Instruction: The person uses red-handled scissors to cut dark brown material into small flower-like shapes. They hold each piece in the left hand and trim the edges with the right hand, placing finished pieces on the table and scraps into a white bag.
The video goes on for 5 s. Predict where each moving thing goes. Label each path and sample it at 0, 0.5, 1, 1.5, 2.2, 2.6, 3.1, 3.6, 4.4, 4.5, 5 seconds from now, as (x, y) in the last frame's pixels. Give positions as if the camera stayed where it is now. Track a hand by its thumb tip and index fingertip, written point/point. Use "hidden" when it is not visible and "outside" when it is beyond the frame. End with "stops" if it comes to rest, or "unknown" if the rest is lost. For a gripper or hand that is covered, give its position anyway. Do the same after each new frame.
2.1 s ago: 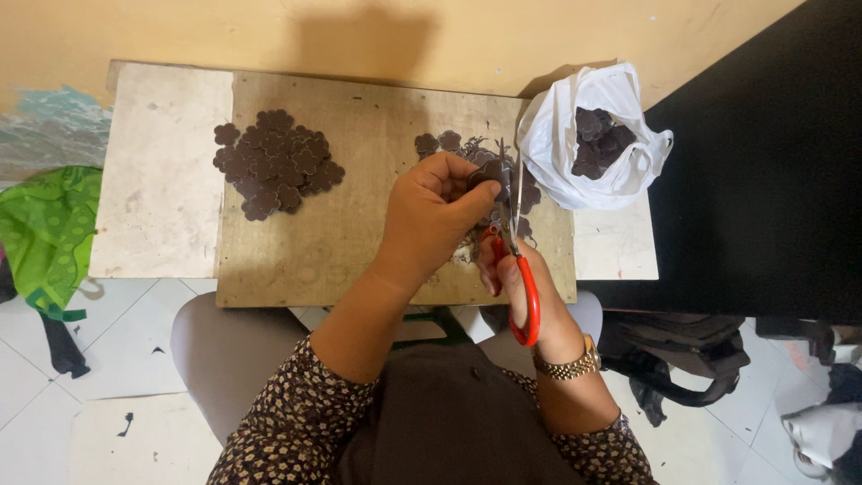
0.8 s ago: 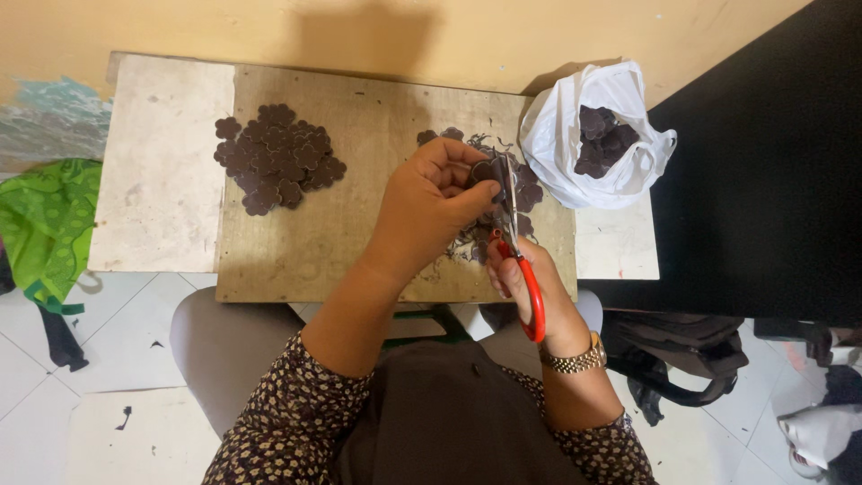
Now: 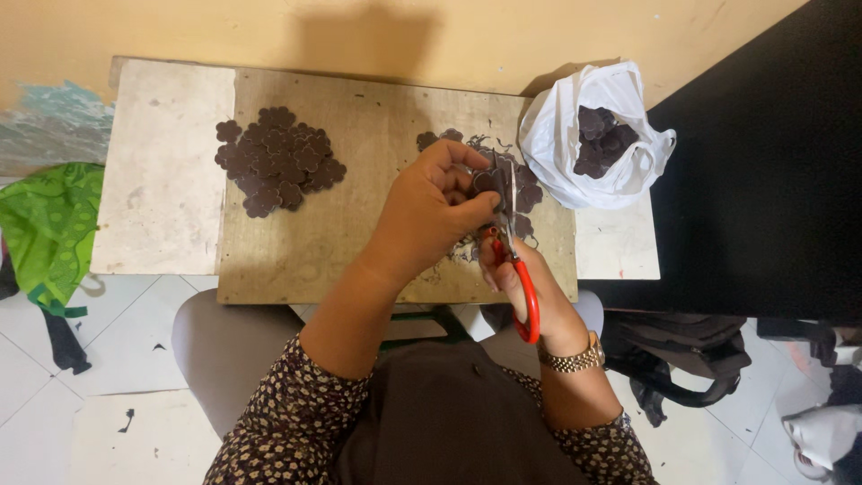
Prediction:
dark brown flower-shaped piece: (490, 183) (491, 183) (496, 193) (499, 195) (500, 194) (500, 195) (503, 199) (501, 200) (499, 193) stops
left hand: (494, 198)/(484, 167) (495, 196)/(481, 169) (499, 203)/(490, 194) (498, 201)/(492, 200) (496, 200)/(493, 199) (502, 208)/(498, 206) (499, 205)/(501, 204) (497, 202)/(497, 210) (499, 197)/(500, 201) stops
right hand: (508, 269)/(494, 274) (507, 266)/(496, 274) (516, 272)/(480, 263) (518, 279)/(468, 236) (515, 279)/(474, 232) (517, 270)/(480, 256) (521, 275)/(481, 255) (521, 281)/(474, 229) (520, 270)/(481, 242) (514, 267)/(485, 261) (522, 274)/(493, 271)

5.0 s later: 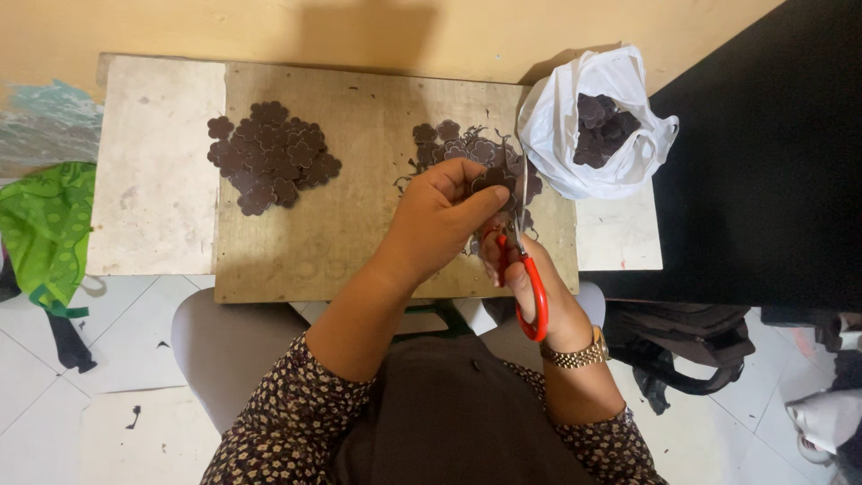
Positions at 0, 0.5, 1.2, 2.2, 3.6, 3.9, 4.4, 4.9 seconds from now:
red-handled scissors: (519, 242) (517, 241) (519, 239) (516, 218) (516, 202) stops
dark brown flower-shaped piece: (496, 185) (498, 186) (504, 198) (495, 169) (489, 143) stops
left hand: (500, 193)/(497, 191) (502, 191)/(501, 187) (503, 203)/(501, 198) (493, 167)/(496, 163) (499, 148)/(499, 147) (495, 147)/(494, 139) (492, 145)/(489, 142) (492, 155)/(489, 140)
right hand: (520, 269)/(492, 266) (516, 268)/(485, 254) (518, 258)/(497, 267) (514, 233)/(490, 238) (509, 213)/(492, 230) (506, 216)/(494, 237) (500, 217)/(492, 238) (503, 217)/(489, 230)

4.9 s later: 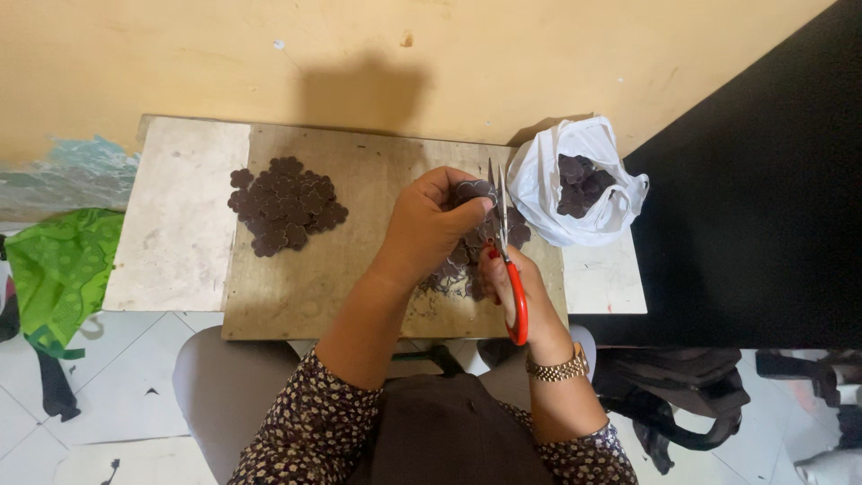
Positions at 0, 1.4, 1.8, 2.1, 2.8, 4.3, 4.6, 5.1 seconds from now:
left hand: (484, 204)/(481, 191) (488, 207)/(485, 196) (485, 207)/(481, 195) (480, 203)/(481, 195) (485, 211)/(481, 198) (478, 212)/(469, 196) (476, 211)/(468, 196) (473, 219)/(459, 198)
right hand: (495, 259)/(482, 272) (496, 264)/(476, 271) (502, 264)/(488, 285) (491, 267)/(477, 272) (485, 273)/(474, 271) (497, 281)/(489, 289) stops

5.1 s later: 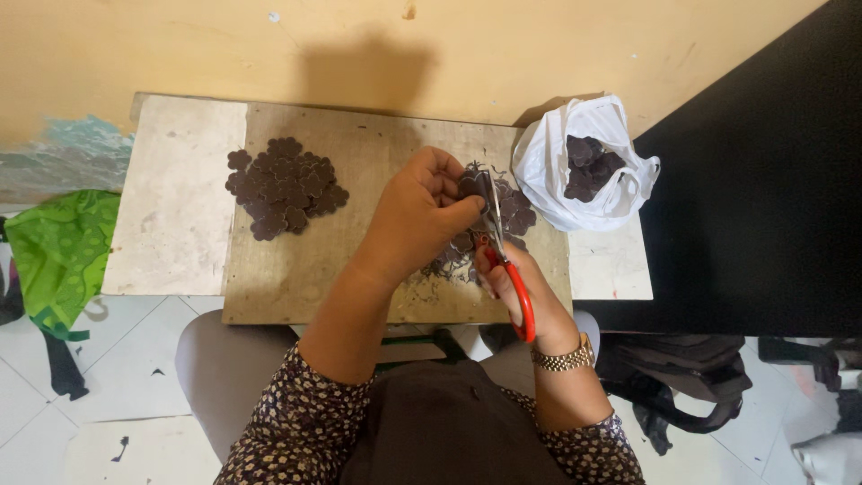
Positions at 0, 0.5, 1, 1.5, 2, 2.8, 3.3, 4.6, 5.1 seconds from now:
dark brown flower-shaped piece: (473, 189) (476, 187) (488, 195) (488, 196) (500, 205) (497, 204) (500, 205) (496, 201) (491, 203)
left hand: (477, 203)/(463, 181) (481, 201)/(466, 179) (492, 205)/(479, 188) (493, 209)/(487, 195) (497, 218)/(495, 217) (498, 211)/(495, 222) (500, 212)/(499, 217) (500, 205)/(500, 200) (493, 208)/(493, 204)
right hand: (496, 270)/(489, 279) (501, 266)/(490, 279) (508, 274)/(483, 275) (513, 273)/(490, 279) (520, 279)/(482, 267) (521, 284)/(475, 235) (509, 265)/(482, 255) (511, 254)/(481, 255) (507, 257)/(490, 274)

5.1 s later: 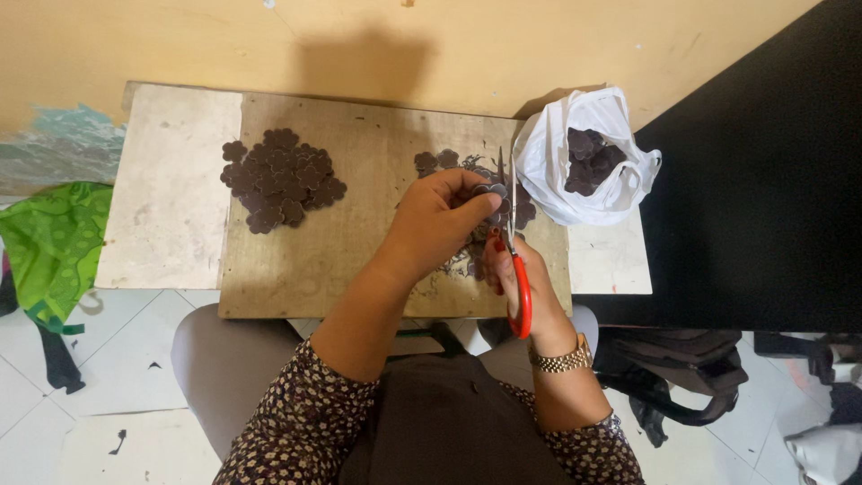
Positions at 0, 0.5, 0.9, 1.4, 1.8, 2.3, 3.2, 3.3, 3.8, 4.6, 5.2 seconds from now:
left hand: (493, 201)/(494, 197) (490, 199)/(490, 195) (489, 198)/(488, 195) (489, 197)/(492, 188) (491, 198)/(490, 189) (489, 196)/(488, 192) (492, 203)/(480, 180) (493, 206)/(478, 182) (493, 205)/(479, 182) (485, 208)/(476, 185) (489, 212)/(480, 195)
right hand: (507, 251)/(490, 269) (504, 257)/(496, 277) (503, 257)/(497, 278) (513, 265)/(490, 277) (509, 265)/(486, 272) (508, 260)/(490, 278) (505, 273)/(485, 276) stops

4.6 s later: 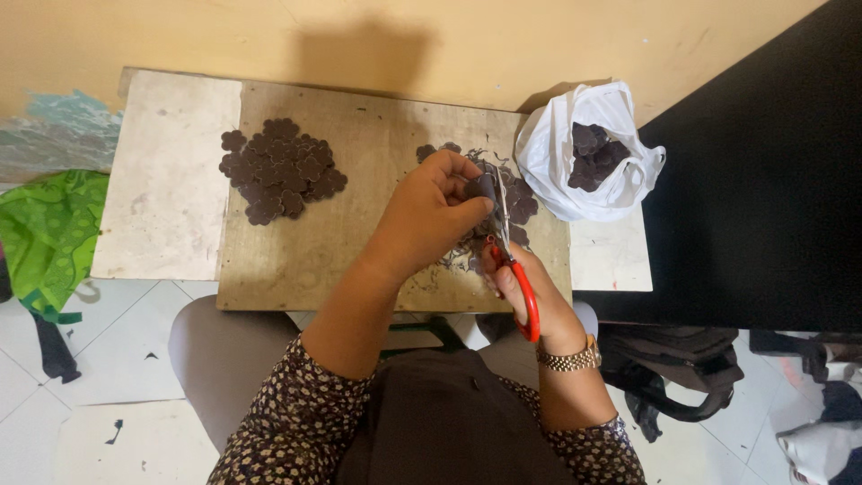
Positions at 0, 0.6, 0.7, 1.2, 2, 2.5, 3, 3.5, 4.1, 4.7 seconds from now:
dark brown flower-shaped piece: (482, 190) (486, 193) (486, 194) (486, 195) (497, 200) (489, 200) (503, 205) (502, 203) (495, 200) (489, 200)
left hand: (488, 203)/(479, 180) (491, 206)/(482, 189) (490, 208)/(482, 191) (490, 207)/(481, 194) (495, 203)/(497, 204) (487, 203)/(489, 205) (498, 213)/(494, 220) (503, 209)/(496, 213) (495, 200)/(493, 202) (493, 196)/(490, 199)
right hand: (504, 269)/(493, 279) (510, 268)/(495, 279) (508, 273)/(492, 278) (509, 273)/(494, 278) (525, 278)/(483, 281) (517, 270)/(494, 278) (522, 276)/(477, 260) (518, 261)/(486, 265) (507, 257)/(497, 272) (505, 257)/(486, 259)

